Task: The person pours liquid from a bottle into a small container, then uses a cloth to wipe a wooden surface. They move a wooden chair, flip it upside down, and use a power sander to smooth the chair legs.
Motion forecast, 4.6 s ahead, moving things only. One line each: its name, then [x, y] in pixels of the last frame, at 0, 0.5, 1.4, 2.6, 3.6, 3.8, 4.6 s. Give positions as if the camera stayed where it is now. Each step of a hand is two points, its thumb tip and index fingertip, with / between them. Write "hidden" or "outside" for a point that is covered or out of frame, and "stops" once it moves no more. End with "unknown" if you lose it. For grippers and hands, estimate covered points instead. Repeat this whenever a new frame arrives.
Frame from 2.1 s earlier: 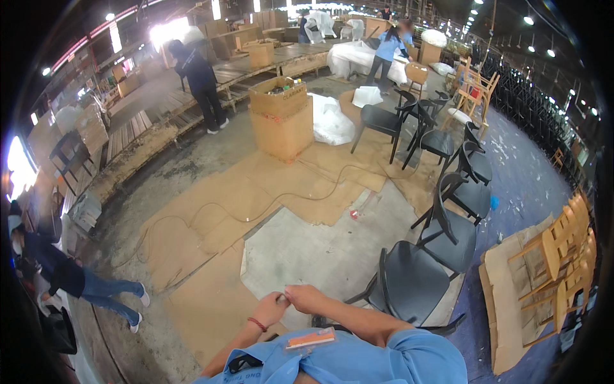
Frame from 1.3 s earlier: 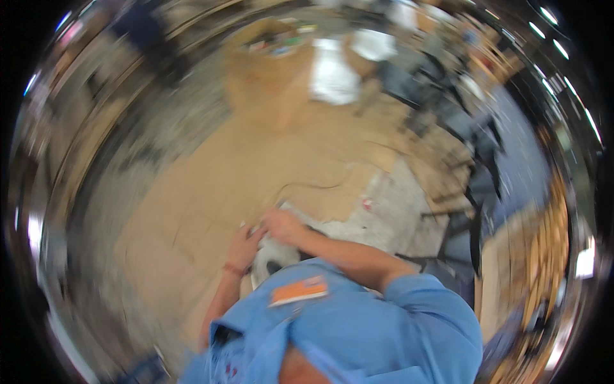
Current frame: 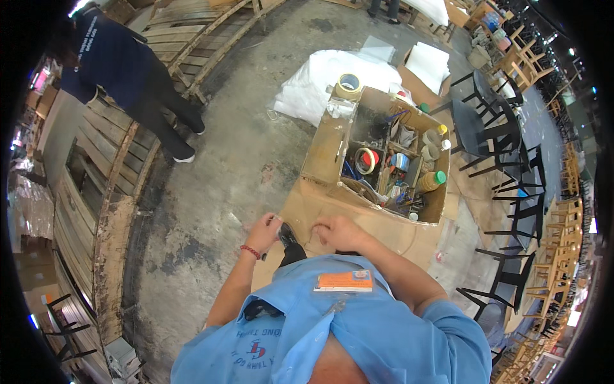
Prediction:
small bottle wrapped in beige padding: [279, 231] [265, 230] [267, 199] [275, 199] [267, 193] [265, 198] [270, 198]
left hand: [280, 220]/[280, 221] [269, 211]/[274, 214] [271, 179]/[274, 183] [284, 183]/[287, 186] [278, 172]/[278, 177] [277, 176]/[275, 184] [285, 190]/[279, 188]
right hand: [318, 230]/[314, 226] [401, 156]/[396, 154] [310, 134]/[310, 136] [413, 196]/[412, 197] [406, 201]/[405, 200] [410, 209]/[409, 208] [410, 196]/[407, 195]

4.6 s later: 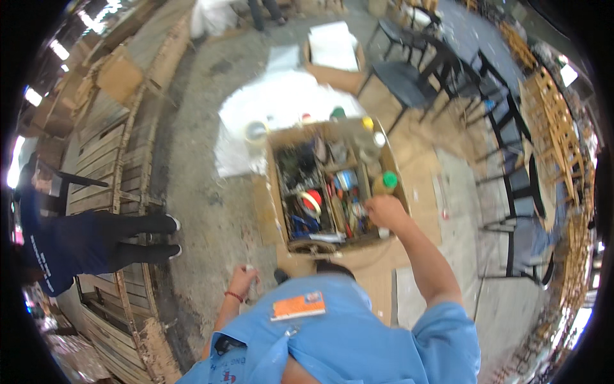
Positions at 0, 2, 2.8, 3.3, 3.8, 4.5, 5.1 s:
small bottle wrapped in beige padding: [251, 280] [241, 309] outside [209, 369] [197, 339] [124, 291] [114, 258]
thin metal knife: hidden [258, 247] outside [204, 360] [194, 330] [125, 260] [116, 245]
left hand: [258, 268]/[254, 267] [235, 298]/[235, 296] outside [208, 363]/[204, 361] [199, 335]/[199, 332] [116, 289]/[119, 283] [113, 255]/[115, 257]
right hand: [372, 211]/[369, 210] [278, 246]/[273, 244] outside [213, 357]/[222, 358] [204, 331]/[203, 329] [129, 260]/[131, 262] [117, 247]/[119, 245]

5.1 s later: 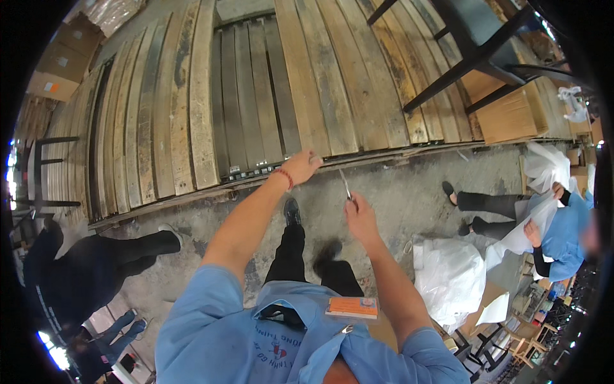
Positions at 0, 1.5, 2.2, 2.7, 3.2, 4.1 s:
small bottle wrapped in beige padding: [313, 157] [303, 138] [305, 139] [303, 138] [304, 136] [307, 134]
thin metal knife: [347, 189] [318, 154] [317, 149] [324, 157] stops
left hand: [320, 162]/[312, 155] [310, 144]/[309, 136] [314, 145]/[311, 135] stops
right hand: [347, 205]/[349, 197] [316, 172]/[320, 154] [319, 166]/[320, 150] [322, 172]/[327, 157] [318, 159]/[323, 150] [317, 171]/[324, 154]

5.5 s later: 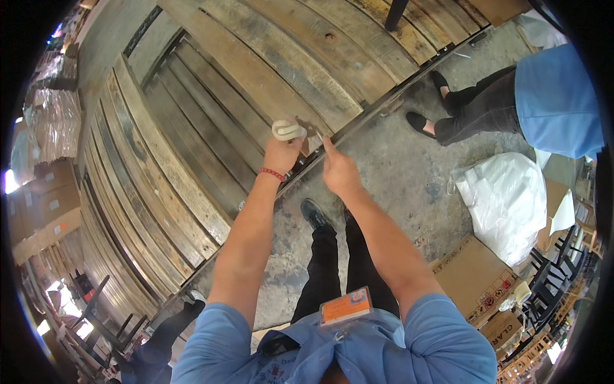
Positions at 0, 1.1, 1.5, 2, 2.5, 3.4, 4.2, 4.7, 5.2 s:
small bottle wrapped in beige padding: [289, 131] [255, 160] [217, 216] [198, 242] [192, 226] stops
thin metal knife: [321, 138] [317, 116] [248, 188] [220, 213] [199, 221] [210, 225] [208, 225] stops
left hand: [302, 135]/[296, 123] [275, 156]/[267, 148] [229, 211]/[226, 203] [204, 235]/[208, 234] [200, 226]/[195, 222] [199, 226]/[194, 221] [198, 225]/[194, 223] [198, 227]/[193, 221] [194, 227]/[189, 225]
right hand: [325, 161]/[325, 137] [321, 129]/[322, 117] [239, 196]/[245, 195] [216, 221]/[222, 216] [209, 229]/[203, 219] [224, 235]/[214, 223] [219, 239]/[212, 225] [212, 234]/[205, 220] [216, 237]/[210, 224]

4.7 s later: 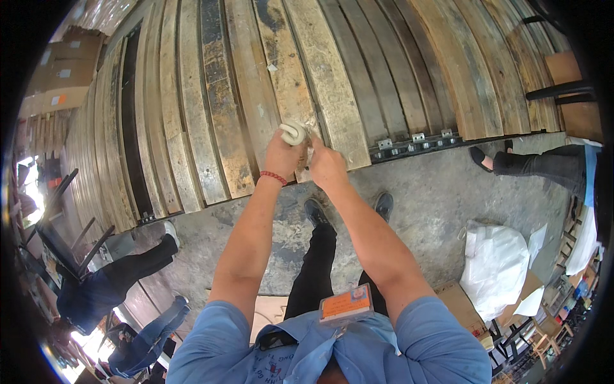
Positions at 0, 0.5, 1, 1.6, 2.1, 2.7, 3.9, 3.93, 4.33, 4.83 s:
small bottle wrapped in beige padding: [295, 133] [293, 132] [291, 127] [290, 125] [294, 126] [292, 125] [286, 131] [286, 130] [290, 122] [235, 192]
left hand: [303, 140]/[297, 129] [300, 137]/[291, 131] [301, 138]/[298, 133] [303, 135]/[296, 137] [302, 136]/[297, 128] [303, 136]/[297, 130] [301, 139]/[295, 133] [302, 139]/[296, 134] [303, 131]/[295, 126] [245, 191]/[247, 178]
right hand: [317, 156]/[315, 138] [319, 163]/[316, 145] [318, 155]/[316, 141] [319, 164]/[318, 148] [316, 151]/[315, 138] [321, 165]/[321, 150] [315, 161]/[315, 145] [314, 160]/[314, 145] [316, 161]/[318, 148] [308, 143]/[304, 127]

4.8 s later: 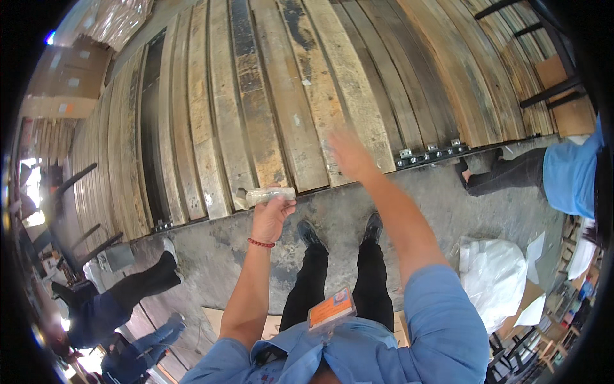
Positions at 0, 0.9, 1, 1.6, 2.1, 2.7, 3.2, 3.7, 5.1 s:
small bottle wrapped in beige padding: [268, 196] [210, 252] [214, 255] [232, 265] [237, 221] [246, 198] [243, 193] stops
thin metal knife: [329, 144] [263, 236] [273, 234] [258, 232] [274, 213] [269, 205] [256, 202] [253, 204] [251, 200]
left hand: [279, 194]/[279, 184] [206, 250]/[221, 242] [205, 254]/[218, 248] [247, 281]/[220, 253] [239, 224]/[236, 214] [248, 202]/[243, 191] [243, 199]/[240, 188] [244, 197]/[241, 192] [242, 195]/[238, 195]
right hand: [333, 154]/[329, 140] [231, 260]/[225, 241] [236, 259]/[232, 239] [239, 255]/[248, 247] [277, 226]/[276, 224] [271, 217]/[273, 207] [261, 217]/[260, 202] [256, 218]/[257, 203] [258, 217]/[256, 205]

